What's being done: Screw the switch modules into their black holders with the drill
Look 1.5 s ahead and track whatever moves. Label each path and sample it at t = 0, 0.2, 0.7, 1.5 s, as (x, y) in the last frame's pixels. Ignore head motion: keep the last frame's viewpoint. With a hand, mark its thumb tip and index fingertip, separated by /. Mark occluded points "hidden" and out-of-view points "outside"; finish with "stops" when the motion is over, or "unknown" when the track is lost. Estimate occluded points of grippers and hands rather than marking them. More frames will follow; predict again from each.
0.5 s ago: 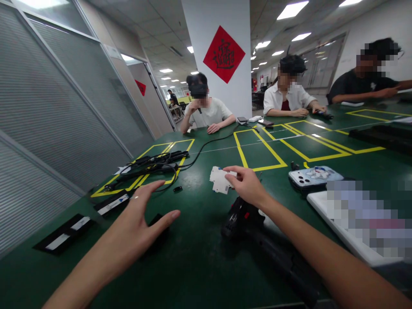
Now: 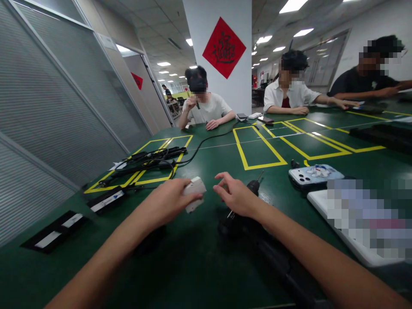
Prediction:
white switch module: (194, 192) (143, 200) (148, 208) (154, 218)
black plastic holder: (151, 241) (151, 241) (151, 241) (159, 225)
left hand: (201, 194)/(194, 194) (156, 194)/(148, 197) unknown
right hand: (215, 189)/(214, 182) (216, 194)/(219, 193) stops

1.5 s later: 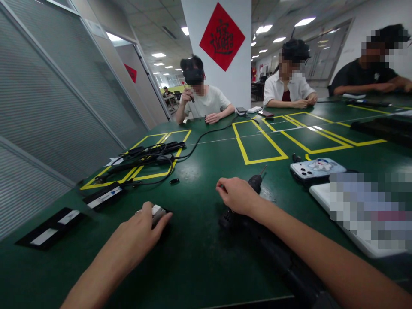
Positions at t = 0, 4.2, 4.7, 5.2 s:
white switch module: (153, 214) (143, 223) (147, 220) (146, 220)
black plastic holder: (158, 221) (147, 226) (150, 224) (151, 222)
left hand: (168, 217)/(158, 217) (139, 212)/(146, 215) (142, 209)/(147, 205) (142, 208)/(150, 202)

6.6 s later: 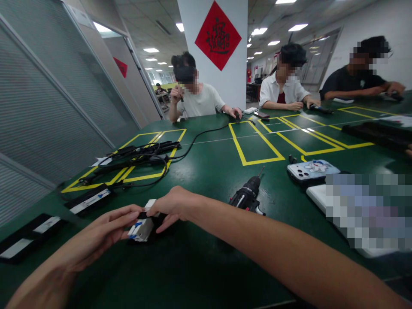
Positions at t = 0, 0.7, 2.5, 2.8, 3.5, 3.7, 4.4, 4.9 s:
white switch module: (143, 225) (143, 225) (136, 231) (160, 202) (225, 171) stops
black plastic holder: (148, 229) (149, 230) (141, 236) (163, 203) (225, 169) stops
black cordless drill: (246, 199) (246, 199) (246, 199) (246, 199) (246, 199) (247, 212) (325, 215) (312, 224)
left hand: (140, 216)/(146, 208) (143, 214)/(149, 208) (136, 220)/(145, 206) (166, 194)/(171, 186) (226, 176)/(228, 169) (226, 174)/(228, 171) (228, 166)/(228, 152) (222, 181)/(218, 161)
right hand: (145, 222)/(151, 212) (146, 218)/(154, 213) (136, 225)/(145, 223) (175, 227)/(183, 219) (257, 244)/(255, 215) (247, 238)/(249, 203) (298, 236)/(300, 197) (306, 228)/(287, 229)

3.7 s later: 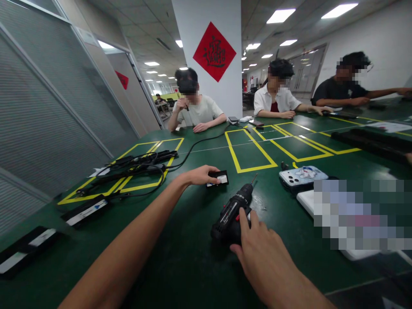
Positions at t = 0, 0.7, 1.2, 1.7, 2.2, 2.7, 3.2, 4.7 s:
black cordless drill: (234, 218) (291, 218) (285, 227) (268, 232) (269, 242) (266, 231) (262, 228) (258, 234)
left hand: (219, 183)/(222, 179) (221, 175)/(221, 161) (215, 190)/(212, 170) (211, 189)/(218, 180) (210, 191)/(217, 183) (209, 192)/(216, 184) (209, 191)/(215, 185) (213, 192)/(217, 185)
right hand: (238, 245)/(240, 210) (279, 239)/(283, 203) (289, 232)/(272, 234) (276, 239)/(260, 241) (274, 247)/(259, 249) (278, 239)/(260, 242) (270, 237)/(254, 237) (266, 242)/(252, 245)

